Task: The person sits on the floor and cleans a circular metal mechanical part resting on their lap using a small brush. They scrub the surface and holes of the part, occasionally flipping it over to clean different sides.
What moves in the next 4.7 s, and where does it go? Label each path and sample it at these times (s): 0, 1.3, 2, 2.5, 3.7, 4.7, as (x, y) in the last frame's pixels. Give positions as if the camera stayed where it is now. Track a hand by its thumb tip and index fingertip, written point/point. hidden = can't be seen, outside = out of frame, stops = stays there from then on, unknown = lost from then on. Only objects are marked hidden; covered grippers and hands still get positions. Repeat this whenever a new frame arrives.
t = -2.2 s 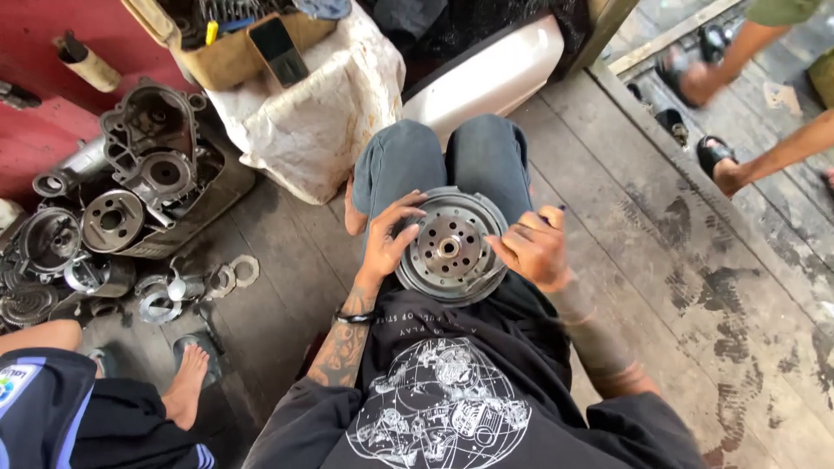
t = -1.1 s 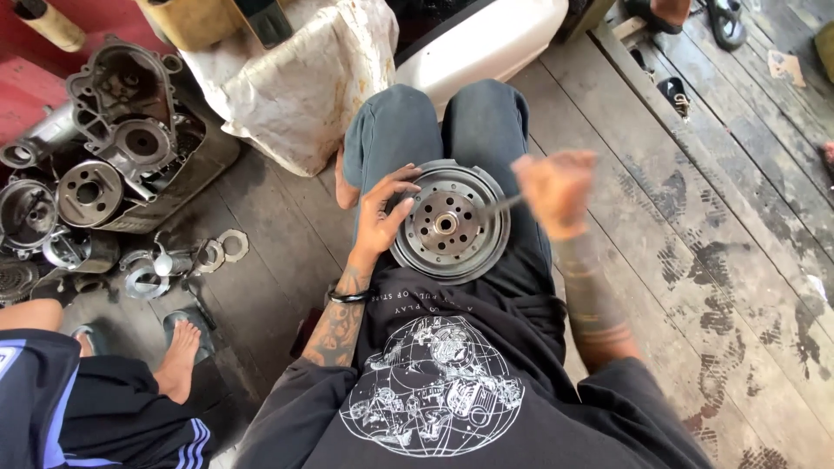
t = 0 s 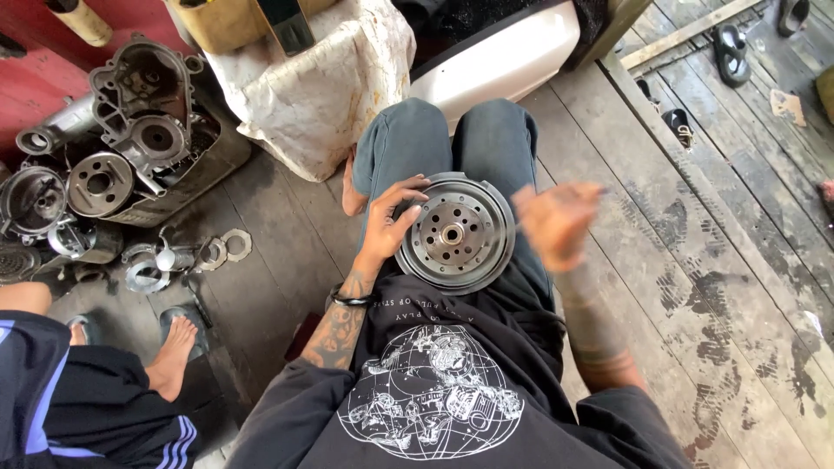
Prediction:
small thin brush: (545, 212) (532, 233) (510, 235) (549, 204) (558, 217) (558, 221)
right hand: (508, 181)/(523, 207) (511, 206)/(523, 227) (483, 215)/(507, 232) (554, 168)/(558, 198) (543, 182)/(564, 211) (546, 188)/(561, 213)

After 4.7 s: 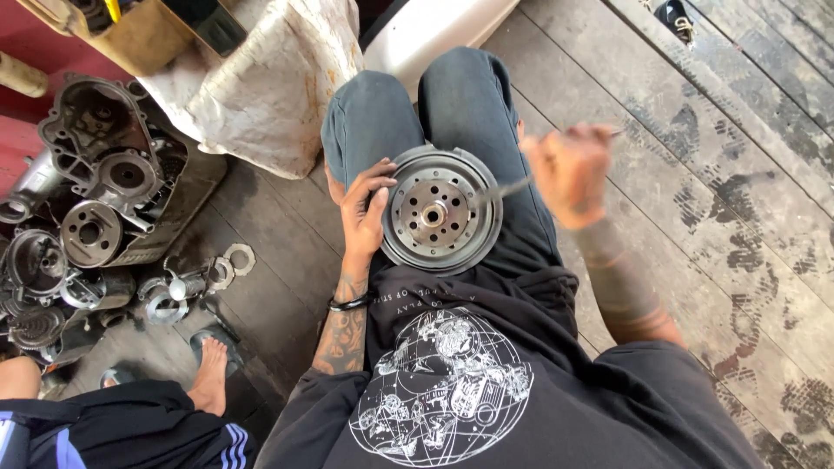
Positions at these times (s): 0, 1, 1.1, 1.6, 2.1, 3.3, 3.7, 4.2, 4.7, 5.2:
small thin brush: (545, 173) (539, 193) (543, 195) (535, 197) (548, 188) (547, 194) (534, 206) (527, 192) (561, 162) (517, 215)
left hand: (383, 185)/(397, 182) (386, 183)/(399, 181) (387, 184)/(399, 182) (434, 220)/(431, 198) (447, 220)/(438, 195) (433, 230)/(416, 210) (423, 319)/(421, 310) (388, 305)/(393, 314) (393, 244)/(387, 215) (428, 212)/(432, 199)
right hand: (525, 139)/(546, 163) (506, 205)/(510, 193) (507, 209)/(510, 198) (507, 205)/(511, 197) (509, 196)/(516, 189) (515, 202)/(511, 199) (503, 218)/(500, 211) (503, 208)/(502, 202) (543, 168)/(545, 161) (490, 227)/(494, 222)

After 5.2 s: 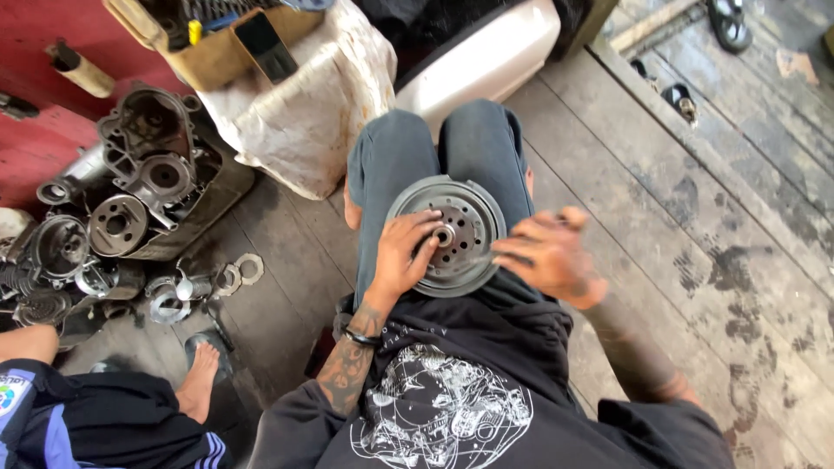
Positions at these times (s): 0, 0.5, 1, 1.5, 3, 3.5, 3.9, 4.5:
small thin brush: (519, 248) (564, 206) (522, 244) (504, 250) (520, 241) (498, 252) (535, 219) (521, 222)
right hand: (492, 257)/(497, 252) (540, 209)/(543, 197) (490, 250)/(493, 249) (476, 258)/(481, 253) (490, 250)/(495, 250) (474, 259)/(475, 253) (506, 218)/(509, 214) (500, 227)/(503, 218)

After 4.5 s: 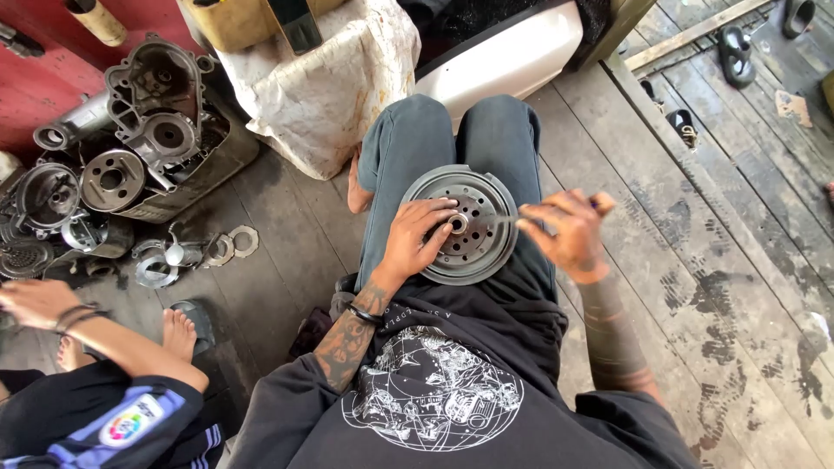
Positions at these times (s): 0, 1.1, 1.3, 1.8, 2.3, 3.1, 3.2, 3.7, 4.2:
small thin brush: (537, 218) (542, 224) (512, 247) (529, 238) (552, 220) (544, 227) (546, 228) (548, 223) (516, 243)
right hand: (516, 220)/(520, 211) (516, 222)/(520, 222) (492, 257)/(492, 249) (503, 241)/(508, 238) (526, 217)/(530, 214) (521, 223)/(524, 221) (519, 225)/(525, 224) (523, 218)/(528, 215) (493, 250)/(495, 246)

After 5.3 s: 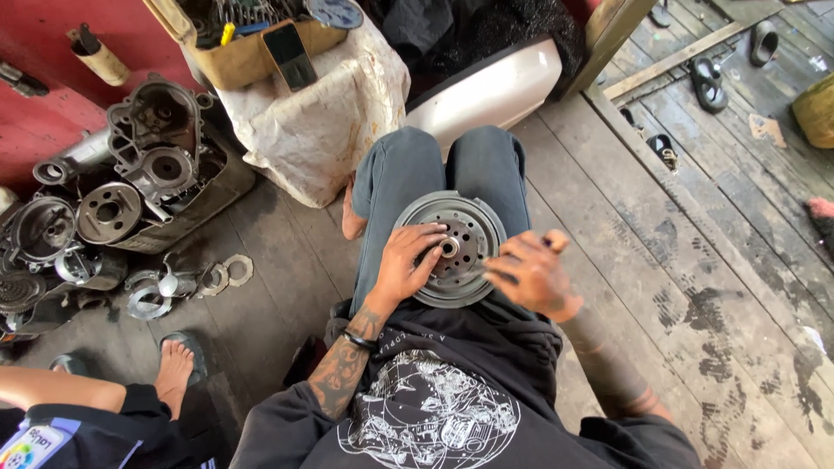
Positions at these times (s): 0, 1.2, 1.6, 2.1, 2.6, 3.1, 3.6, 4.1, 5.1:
small thin brush: (504, 263) (496, 266) (542, 241) (506, 263) (500, 268) (528, 245) (522, 247) (501, 265) (529, 226)
right hand: (483, 273)/(482, 267) (478, 274)/(484, 269) (513, 241)/(520, 236) (483, 272)/(489, 270) (481, 275)/(485, 272) (505, 246)/(509, 241) (498, 252)/(501, 251) (480, 273)/(484, 269) (514, 229)/(519, 224)

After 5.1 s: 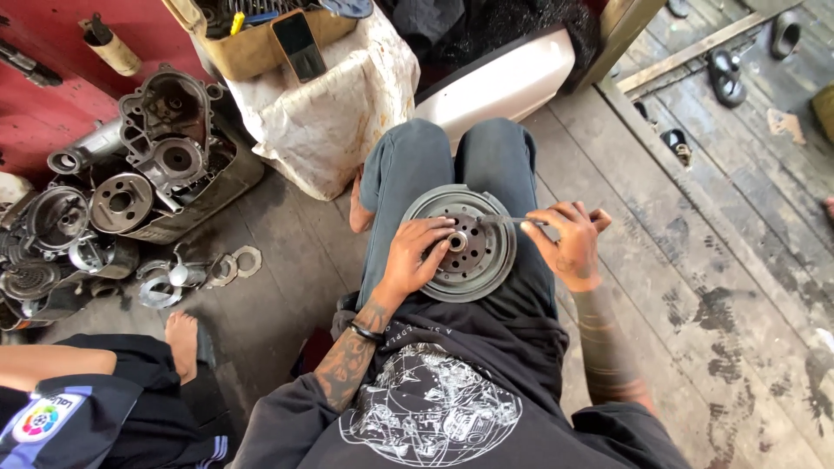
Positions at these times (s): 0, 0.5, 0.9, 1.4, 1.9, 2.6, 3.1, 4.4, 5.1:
small thin brush: (538, 223) (523, 255) (578, 224) (517, 256) (539, 235) (517, 266) (538, 237) (531, 242) (512, 263)
right hand: (523, 225)/(527, 220) (493, 268)/(498, 251) (549, 221)/(567, 218) (480, 264)/(500, 257) (507, 236)/(525, 231) (481, 273)/(500, 264) (502, 243)/(521, 242) (498, 243)/(517, 237) (475, 272)/(493, 265)

